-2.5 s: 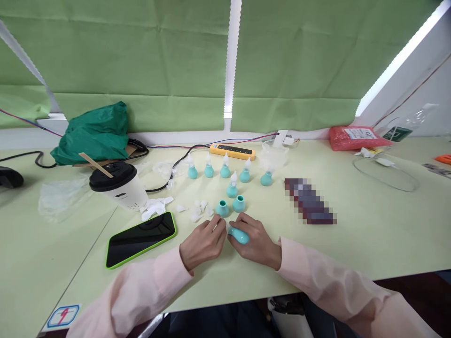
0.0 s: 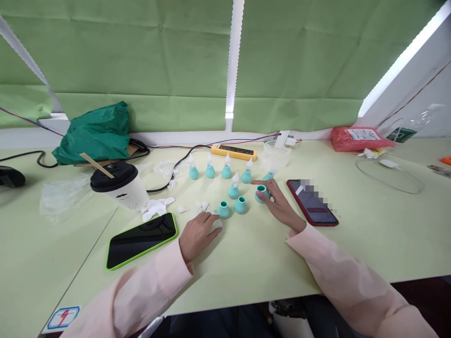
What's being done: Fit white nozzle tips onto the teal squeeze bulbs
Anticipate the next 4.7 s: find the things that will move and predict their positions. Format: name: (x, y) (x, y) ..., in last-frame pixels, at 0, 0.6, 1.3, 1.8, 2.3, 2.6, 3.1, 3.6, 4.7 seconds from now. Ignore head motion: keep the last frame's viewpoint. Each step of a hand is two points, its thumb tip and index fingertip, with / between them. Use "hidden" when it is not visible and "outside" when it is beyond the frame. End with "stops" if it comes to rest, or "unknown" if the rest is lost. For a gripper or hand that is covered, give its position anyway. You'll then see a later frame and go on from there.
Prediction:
teal squeeze bulb: (261, 194) (252, 196) stops
teal squeeze bulb: (233, 192) (233, 192) (242, 187) (239, 249) (244, 246) (234, 242) (230, 244) (235, 246) (238, 246)
white nozzle tip: (235, 177) (235, 177) (266, 170) (223, 245) hidden hidden hidden hidden hidden
left hand: (220, 228)/(219, 221) (215, 229)/(215, 226) (217, 226)/(215, 220) (226, 229)/(214, 250) (218, 224)/(216, 218) (219, 227)/(223, 216) (220, 228)/(224, 227) (220, 228)/(222, 230) (220, 230)/(222, 231)
right hand: (259, 193)/(252, 186) (253, 194)/(250, 187) (253, 178)/(248, 173) (220, 256)/(229, 250) (230, 238)/(236, 229) (229, 237)/(226, 226) (225, 237)/(222, 227) (227, 238)/(224, 230) (228, 240)/(224, 231)

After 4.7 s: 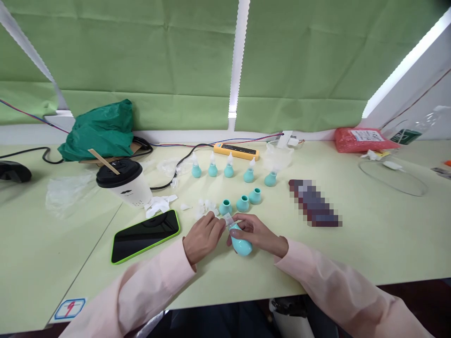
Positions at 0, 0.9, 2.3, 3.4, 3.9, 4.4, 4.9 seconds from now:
teal squeeze bulb: (241, 243) (245, 188) (231, 180) (228, 192) stops
teal squeeze bulb: (271, 179) (271, 179) (271, 179) (268, 173) (241, 246) (226, 317) (237, 242)
white nozzle tip: (275, 167) (275, 167) (275, 167) (297, 171) (221, 241) (210, 215) hidden
clear plastic nozzle collar: hidden hidden hidden (283, 172) (228, 242) (216, 320) (225, 238)
left hand: (222, 228)/(224, 228) (209, 225)/(207, 229) (214, 226)/(216, 219) (216, 221)/(213, 217) (225, 227)/(214, 248) (215, 217)/(211, 213) (210, 216)/(210, 215)
right hand: (231, 237)/(227, 228) (244, 187)/(243, 175) (233, 179)/(226, 169) (274, 177)/(274, 173) (226, 252)/(226, 247) (219, 330)/(212, 309) (221, 246)/(222, 242)

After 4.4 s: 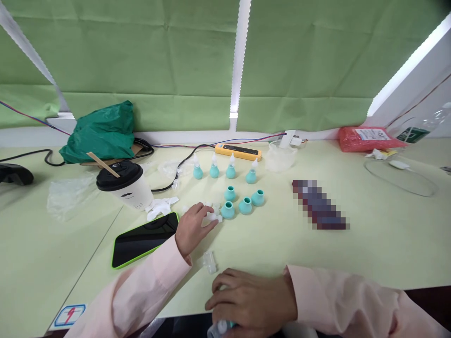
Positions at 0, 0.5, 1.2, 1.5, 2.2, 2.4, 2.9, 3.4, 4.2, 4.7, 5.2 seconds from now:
teal squeeze bulb: (230, 325) (241, 246) (241, 258) (249, 243) (258, 215) stops
clear plastic nozzle collar: (220, 328) (228, 241) (229, 255) (215, 237) (229, 223) (235, 228) (237, 231) (238, 233) (237, 231) (227, 224) (227, 224)
left hand: (217, 219)/(214, 215) (213, 219)/(212, 217) (237, 254)/(221, 264) (219, 223)/(213, 247) (228, 231)/(227, 224) (228, 235)/(234, 223) (228, 236)/(234, 234) (228, 233)/(229, 236) (212, 217)/(214, 220) (219, 224)/(218, 218) (222, 237)/(217, 236)
right hand: outside/(216, 317) (224, 250)/(225, 245) (229, 275)/(231, 269) (237, 253)/(241, 251) (257, 215)/(258, 205) (246, 234)/(244, 212) (235, 239)/(232, 229) (236, 241)/(232, 231) (238, 234)/(235, 231) (249, 194)/(248, 181) (255, 162)/(257, 163)

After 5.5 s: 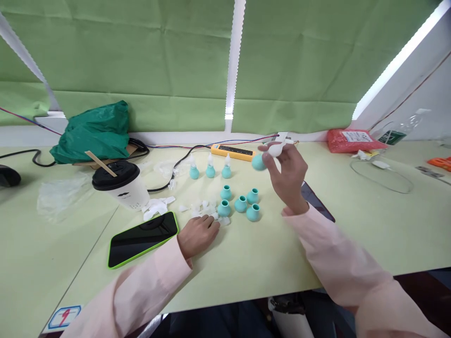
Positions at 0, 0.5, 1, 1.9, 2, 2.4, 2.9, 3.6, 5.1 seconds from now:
teal squeeze bulb: (259, 162) (239, 245) (242, 242) (236, 242) (236, 243) (236, 244) (239, 234) (236, 246) hidden
white nozzle tip: (276, 149) (220, 238) (211, 213) hidden hidden hidden hidden hidden hidden
left hand: (216, 228)/(213, 231) (229, 238)/(216, 249) (214, 217)/(211, 211) (219, 228)/(225, 225) (219, 228)/(225, 225) (219, 226)/(222, 226) (210, 219)/(213, 217) (226, 241)/(220, 246) (212, 219)/(215, 206)
right hand: (268, 157)/(269, 149) (225, 251)/(223, 245) (232, 232)/(225, 226) (229, 228)/(223, 225) (228, 230)/(223, 224) (228, 233)/(224, 225) (234, 221)/(226, 220) (225, 254)/(225, 250) (228, 173)/(225, 166)

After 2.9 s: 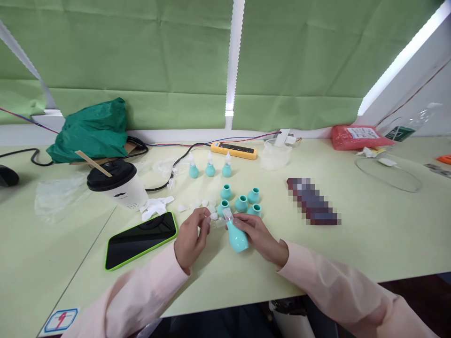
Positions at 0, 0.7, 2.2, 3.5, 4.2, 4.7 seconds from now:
teal squeeze bulb: (237, 238) (235, 250) hidden (262, 184) stops
teal squeeze bulb: (226, 171) (226, 171) (226, 171) (238, 254) (242, 231) (237, 236)
white nozzle tip: (228, 158) (228, 158) (228, 158) (214, 242) hidden hidden
left hand: (208, 221)/(212, 219) (225, 244)/(218, 248) (211, 220)/(214, 206) (218, 224)/(206, 247) (214, 222)/(219, 212) (220, 230)/(227, 227)
right hand: (232, 223)/(225, 222) (223, 257)/(223, 253) (228, 172)/(225, 165) (225, 261)/(220, 252) (230, 232)/(227, 227) (230, 235)/(225, 228)

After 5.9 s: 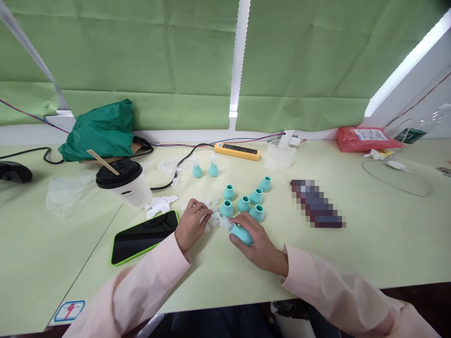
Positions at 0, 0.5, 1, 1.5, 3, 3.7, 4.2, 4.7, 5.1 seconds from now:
teal squeeze bulb: (242, 235) (241, 242) (241, 251) (258, 165) hidden (246, 176) stops
teal squeeze bulb: (214, 171) (214, 171) (214, 171) (214, 171) (229, 174) (238, 242) (239, 229) (241, 230) (239, 235)
white nozzle tip: (214, 159) (214, 159) (214, 159) (214, 159) (214, 149) (203, 206) hidden hidden hidden
left hand: (212, 213)/(215, 214) (229, 238)/(224, 237) (229, 240)/(216, 255) (221, 236)/(220, 230) (213, 221)/(213, 220) (205, 203)/(201, 212) (219, 227)/(225, 213) (218, 226)/(223, 222) (219, 226)/(222, 228)
right hand: (234, 236)/(228, 224) (228, 250)/(224, 235) (231, 269)/(224, 254) (250, 166)/(247, 159) (225, 175)/(214, 169) (235, 246)/(224, 243) (230, 232)/(226, 221) (230, 232)/(229, 225) (230, 234)/(227, 229)

